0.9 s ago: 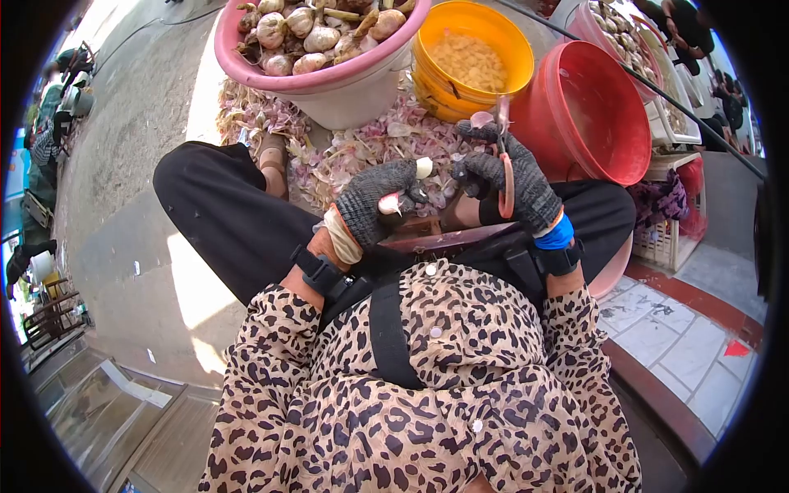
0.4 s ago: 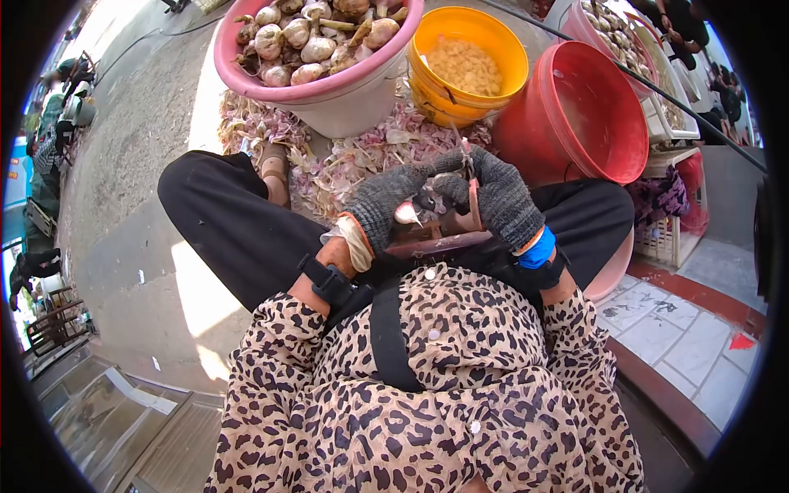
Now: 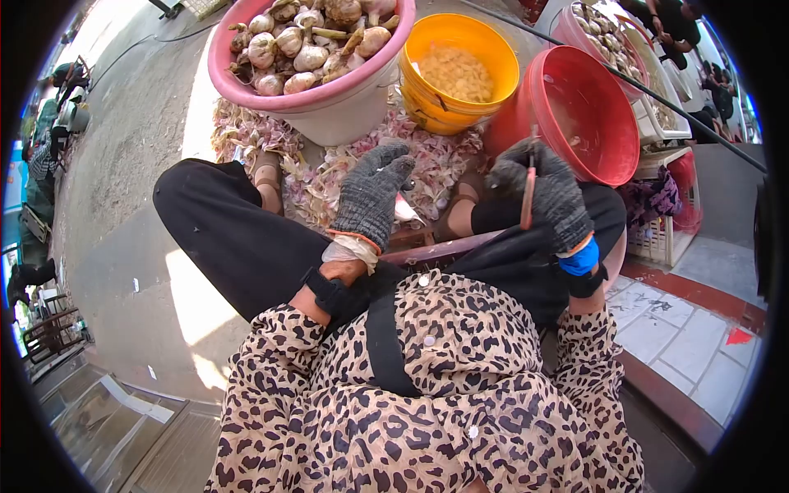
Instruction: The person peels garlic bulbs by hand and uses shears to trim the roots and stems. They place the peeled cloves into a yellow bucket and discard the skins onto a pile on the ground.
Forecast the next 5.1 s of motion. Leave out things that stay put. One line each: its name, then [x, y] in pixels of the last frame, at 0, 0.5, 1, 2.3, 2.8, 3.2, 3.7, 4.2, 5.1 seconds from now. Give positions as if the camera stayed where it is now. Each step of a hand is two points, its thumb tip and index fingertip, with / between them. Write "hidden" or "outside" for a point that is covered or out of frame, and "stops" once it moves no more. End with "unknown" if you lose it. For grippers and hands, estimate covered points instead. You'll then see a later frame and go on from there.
pink-handled shears: [530, 176] [432, 187] [447, 191] [456, 221] [462, 227] [491, 187] [465, 207] [469, 202] [442, 195]
pale pink garlic clove: [404, 210] [398, 183] [415, 164] [434, 182] [438, 196] [424, 180] [425, 207] hidden hidden
left hand: [403, 163]/[405, 152] [387, 145]/[389, 133] [420, 181]/[429, 175] [425, 188]/[430, 175] [425, 196]/[438, 183] [418, 190]/[431, 176] [425, 216]/[435, 197] [432, 200]/[438, 196] [426, 219]/[440, 180]
right hand: [510, 163]/[509, 162] [399, 191]/[398, 205] [446, 186]/[444, 156] [456, 228]/[456, 215] [463, 270]/[448, 262] [478, 190]/[457, 201] [439, 225]/[432, 209] [438, 207]/[435, 211] [444, 202]/[430, 175]

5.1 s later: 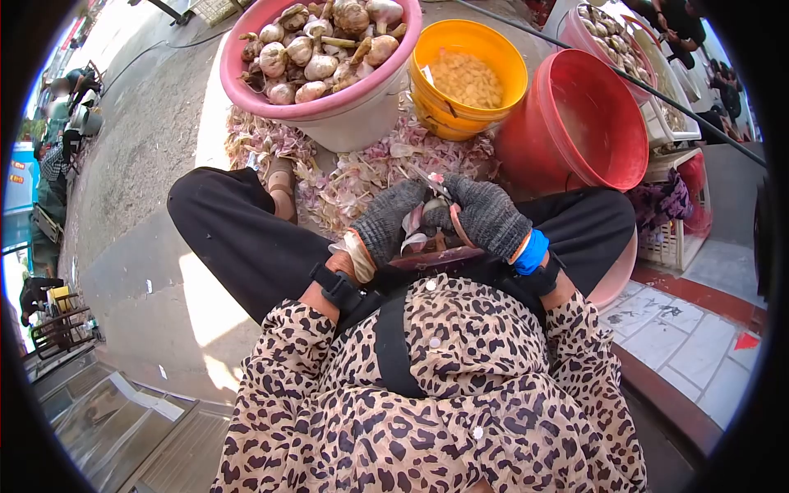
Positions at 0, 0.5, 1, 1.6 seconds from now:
pink-handled shears: [449, 201] [595, 151] [448, 211] [466, 208]
pink-skinned garlic clove: [413, 221] [427, 184] [423, 172] [432, 177]
left hand: [432, 224]/[446, 185] [438, 203]/[437, 173] [426, 190]/[418, 162] [427, 180]/[434, 173]
right hand: [450, 208]/[436, 181] [584, 157]/[590, 139] [449, 212]/[449, 194] [465, 234]/[440, 236]

